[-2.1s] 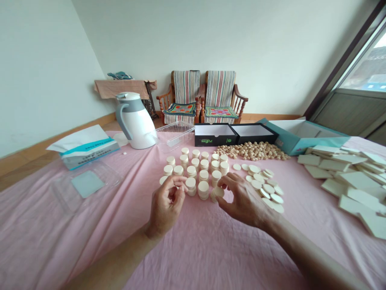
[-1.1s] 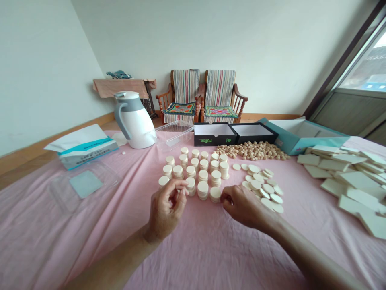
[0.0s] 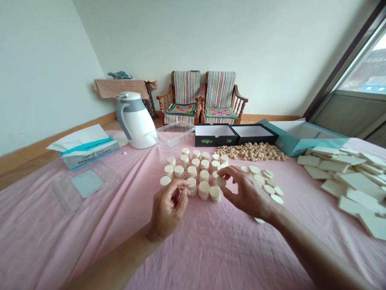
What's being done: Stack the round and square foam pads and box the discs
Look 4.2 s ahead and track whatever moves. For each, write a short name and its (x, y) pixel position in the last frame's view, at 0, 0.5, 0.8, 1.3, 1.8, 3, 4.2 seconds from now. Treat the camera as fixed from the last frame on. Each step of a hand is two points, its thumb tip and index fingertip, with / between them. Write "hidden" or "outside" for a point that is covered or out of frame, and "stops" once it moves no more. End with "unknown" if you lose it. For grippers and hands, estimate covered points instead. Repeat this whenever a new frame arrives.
round cream foam disc: (221, 182) (215, 191) (214, 192) (216, 192) (218, 190) (218, 190) hidden
round cream foam disc: hidden hidden hidden hidden hidden (258, 168) (219, 186)
right hand: (225, 184)/(220, 178) (218, 196)/(211, 189) (216, 197)/(208, 188) (218, 196)/(212, 189) (227, 173)/(216, 167) (253, 167)/(251, 162) (219, 185)/(218, 179)

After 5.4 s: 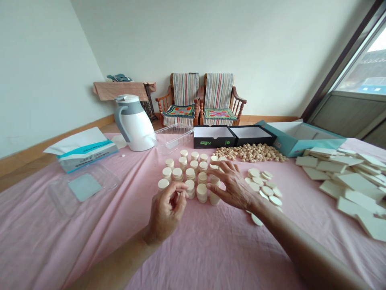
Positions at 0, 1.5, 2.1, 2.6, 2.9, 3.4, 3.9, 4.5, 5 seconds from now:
round cream foam disc: hidden (252, 179) (229, 193) (226, 196) (226, 196) (226, 196) hidden hidden hidden
round cream foam disc: hidden hidden hidden (246, 187) (246, 187) (233, 188) (226, 195) (226, 195) hidden
round cream foam disc: (244, 196) (244, 196) (244, 196) (244, 196) (244, 196) (244, 196) (243, 196) (241, 194) (227, 194)
right hand: (209, 186)/(205, 173) (252, 188)/(251, 185) (235, 198)/(226, 192) (240, 189)/(233, 184) (253, 189)/(245, 184) (238, 193)/(234, 189) (245, 195)/(242, 193) (244, 196)/(241, 195) (241, 183)/(237, 179)

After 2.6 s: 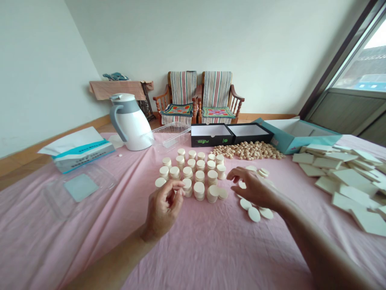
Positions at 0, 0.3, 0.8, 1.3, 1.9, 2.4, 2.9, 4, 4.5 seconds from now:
round cream foam disc: (242, 184) (242, 184) (229, 186) (223, 193) (223, 193) hidden hidden hidden hidden
round cream foam disc: (241, 193) (241, 193) (240, 193) (240, 194) (238, 192) (224, 191) stops
round cream foam disc: hidden hidden hidden hidden hidden hidden (245, 179) (225, 183) (225, 183)
right hand: (237, 187)/(230, 181) (250, 186)/(242, 182) (235, 190)/(231, 187) (241, 192)/(239, 191) (240, 193)/(238, 192) (238, 180)/(233, 177) (252, 182)/(247, 182) (247, 171)/(244, 168) (249, 172)/(242, 165)

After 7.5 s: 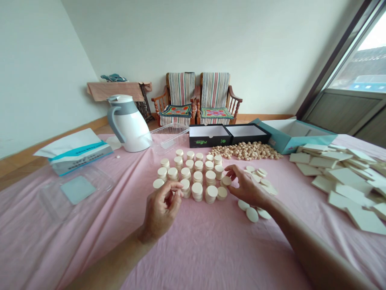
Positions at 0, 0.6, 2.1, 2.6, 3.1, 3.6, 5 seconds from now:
round cream foam disc: hidden hidden (237, 186) (226, 181) hidden hidden (224, 182)
round cream foam disc: (244, 205) (244, 205) (244, 205) (244, 205) hidden hidden (236, 197)
right hand: (232, 186)/(226, 173) (253, 169)/(249, 165) (239, 189)/(236, 184) (232, 185)/(225, 176) (229, 196)/(221, 190) (226, 196)/(220, 190) (242, 201)/(236, 197)

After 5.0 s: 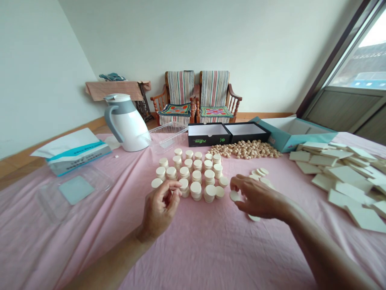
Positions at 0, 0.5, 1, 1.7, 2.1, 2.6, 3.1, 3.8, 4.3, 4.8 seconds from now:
round cream foam disc: (235, 196) (220, 189) stops
round cream foam disc: hidden hidden (242, 178) (230, 176) (224, 180) (224, 180) (224, 180) (224, 180) (224, 180) hidden
round cream foam disc: hidden hidden hidden hidden hidden hidden (241, 176) (240, 179) (239, 179) (226, 178)
right hand: (240, 200)/(235, 196) (224, 194)/(222, 189) (250, 178)/(247, 175) (234, 180)/(228, 174) (231, 183)/(224, 175) (261, 168)/(260, 169) (242, 178)/(238, 174) (240, 176)/(246, 179) (246, 183)/(235, 179) (230, 181)/(226, 177)

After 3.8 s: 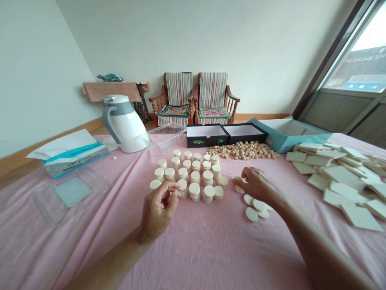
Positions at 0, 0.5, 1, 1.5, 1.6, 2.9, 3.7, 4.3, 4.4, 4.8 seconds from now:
round cream foam disc: (238, 180) (238, 180) (225, 178) (224, 178) (224, 178) hidden hidden hidden hidden hidden
round cream foam disc: hidden hidden hidden (237, 181) (237, 181) (223, 178) (223, 177) hidden hidden hidden
round cream foam disc: hidden hidden hidden hidden hidden hidden (240, 181) (224, 177) stops
right hand: (238, 176)/(244, 179) (244, 183)/(234, 180) (229, 182)/(225, 178) (249, 181)/(233, 175) (248, 183)/(233, 177) (225, 183)/(221, 173) (243, 185)/(236, 181) (227, 179)/(224, 171) (229, 178)/(226, 171) (250, 196)/(236, 191)

